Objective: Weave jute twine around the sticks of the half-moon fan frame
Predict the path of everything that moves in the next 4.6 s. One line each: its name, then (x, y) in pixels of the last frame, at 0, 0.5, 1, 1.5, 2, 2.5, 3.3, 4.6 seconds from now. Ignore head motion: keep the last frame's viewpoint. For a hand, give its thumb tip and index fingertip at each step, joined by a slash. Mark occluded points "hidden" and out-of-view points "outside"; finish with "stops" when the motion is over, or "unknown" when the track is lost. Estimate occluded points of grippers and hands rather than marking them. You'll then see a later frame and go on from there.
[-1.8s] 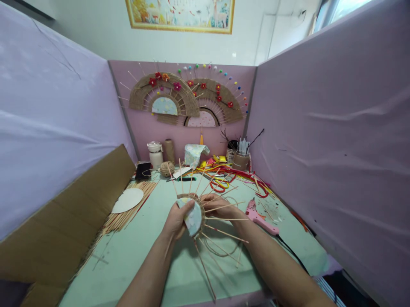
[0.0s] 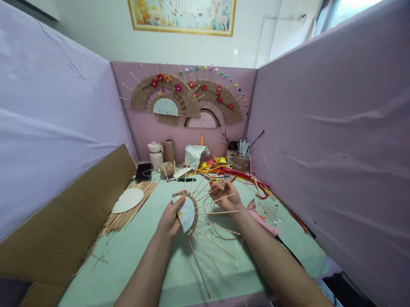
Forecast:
jute twine strand: (219, 215) (224, 209) (225, 208) (220, 213) (219, 218) (225, 208) (221, 214) (221, 215)
left hand: (186, 197)/(186, 191) (194, 204)/(194, 202) (195, 205)/(193, 203) (191, 200)/(190, 197) (191, 199)/(190, 195) (195, 205)/(194, 201) (186, 197)/(186, 192) (192, 205)/(195, 197)
right hand: (221, 180)/(225, 186) (233, 172)/(236, 176) (237, 172)/(239, 176) (214, 182)/(219, 188) (203, 196)/(205, 195) (232, 172)/(233, 173) (198, 216)/(198, 220) (196, 212)/(198, 216)

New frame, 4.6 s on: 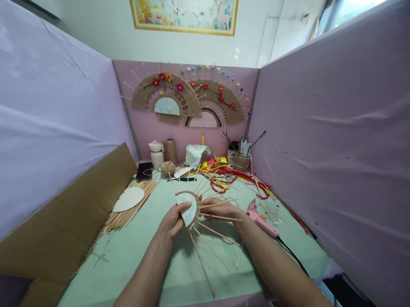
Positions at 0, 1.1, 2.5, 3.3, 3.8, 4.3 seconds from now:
half-moon fan frame with sticks: (189, 208) (187, 209) (181, 205) (176, 200) stops
left hand: (193, 204)/(196, 196) (190, 199)/(188, 195) (183, 198)/(181, 194) (174, 192)/(174, 187) (174, 192)/(174, 187) (178, 193)/(176, 190)
right hand: (197, 211)/(199, 215) (206, 200)/(204, 202) (230, 171)/(231, 182) (202, 215)/(206, 216) (204, 211)/(208, 213) (218, 181)/(218, 182)

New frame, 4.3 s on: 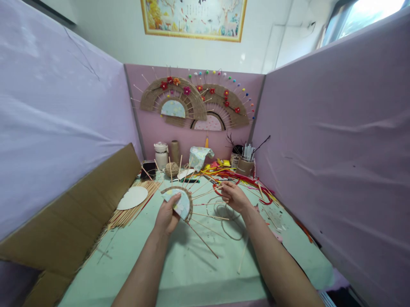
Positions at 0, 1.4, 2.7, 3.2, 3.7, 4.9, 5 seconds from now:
half-moon fan frame with sticks: (180, 203) (173, 196) (169, 194) (167, 193) (170, 194) stops
left hand: (182, 194)/(180, 191) (178, 195)/(174, 183) (176, 192)/(174, 184) (171, 191)/(170, 184) (179, 195)/(177, 185) (186, 197)/(182, 194) (185, 196)/(182, 192)
right hand: (222, 184)/(221, 185) (198, 213)/(202, 217) (219, 187)/(221, 188) (205, 202)/(206, 205) (193, 224)/(193, 228) (198, 210)/(199, 214) (198, 210)/(199, 214)

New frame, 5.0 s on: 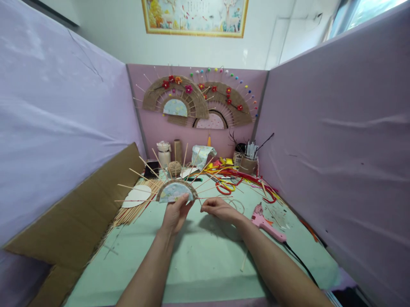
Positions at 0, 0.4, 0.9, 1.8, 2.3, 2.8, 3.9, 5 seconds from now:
half-moon fan frame with sticks: (176, 192) (173, 190) (172, 190) (177, 190) (185, 193) (175, 190) (196, 200) (183, 194)
left hand: (188, 194)/(184, 190) (185, 191)/(182, 189) (185, 191)/(181, 188) (187, 192)/(184, 188) (194, 197)/(193, 194) (184, 192)/(181, 190) (202, 205)/(202, 202) (192, 197)/(192, 192)
right hand: (201, 208)/(202, 212) (203, 206)/(203, 210) (224, 181)/(225, 181) (201, 204)/(200, 209) (208, 192)/(207, 195) (214, 189)/(215, 190) (215, 188)/(215, 183) (230, 179)/(231, 176)

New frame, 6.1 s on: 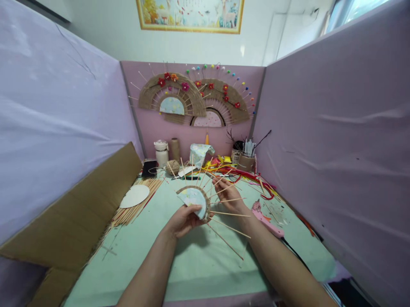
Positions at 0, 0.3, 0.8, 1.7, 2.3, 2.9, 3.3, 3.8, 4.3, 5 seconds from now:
half-moon fan frame with sticks: (195, 201) (196, 203) (196, 203) (187, 198) (196, 208) (195, 208) (196, 209) (192, 206) (189, 204) (203, 219)
left hand: (202, 207)/(204, 204) (203, 209)/(206, 204) (203, 209)/(206, 203) (194, 202)/(194, 195) (201, 215)/(204, 207) (198, 201)/(202, 202) (201, 205)/(202, 204) (197, 200)/(199, 199) (194, 198)/(196, 197) (208, 217)/(210, 213)
right hand: (217, 182)/(220, 178) (214, 185)/(215, 182) (215, 184)/(217, 180) (232, 176)/(233, 172) (215, 184)/(216, 180) (209, 187)/(211, 182) (212, 186)/(214, 180) (219, 181)/(221, 178) (237, 173)/(238, 172) (213, 184)/(215, 182)

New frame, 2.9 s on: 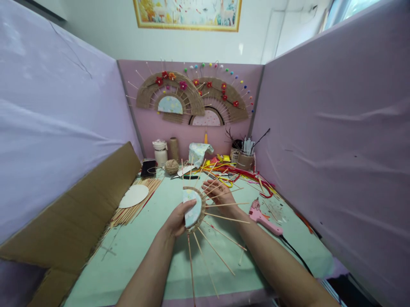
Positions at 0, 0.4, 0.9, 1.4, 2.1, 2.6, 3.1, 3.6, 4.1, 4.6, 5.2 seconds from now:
half-moon fan frame with sticks: (193, 207) (195, 208) (191, 205) (188, 203) (201, 218) (203, 219) (198, 215) (200, 217) (202, 223) stops
left hand: (197, 200)/(201, 201) (200, 204)/(201, 203) (196, 200)/(197, 198) (192, 198)/(195, 196) (207, 215)/(209, 212) (208, 217)/(211, 213) (204, 211)/(205, 207) (205, 213)/(207, 210) (208, 223)/(211, 217) (207, 213)/(209, 211) (206, 212)/(207, 207)
right hand: (208, 186)/(210, 181) (211, 185)/(212, 179) (218, 179)/(219, 177) (235, 172)/(236, 170) (212, 183)/(213, 181) (215, 180)/(217, 178) (223, 176)/(224, 175) (238, 170)/(239, 169) (211, 185)/(212, 181) (211, 185)/(212, 181) (215, 181)/(217, 177)

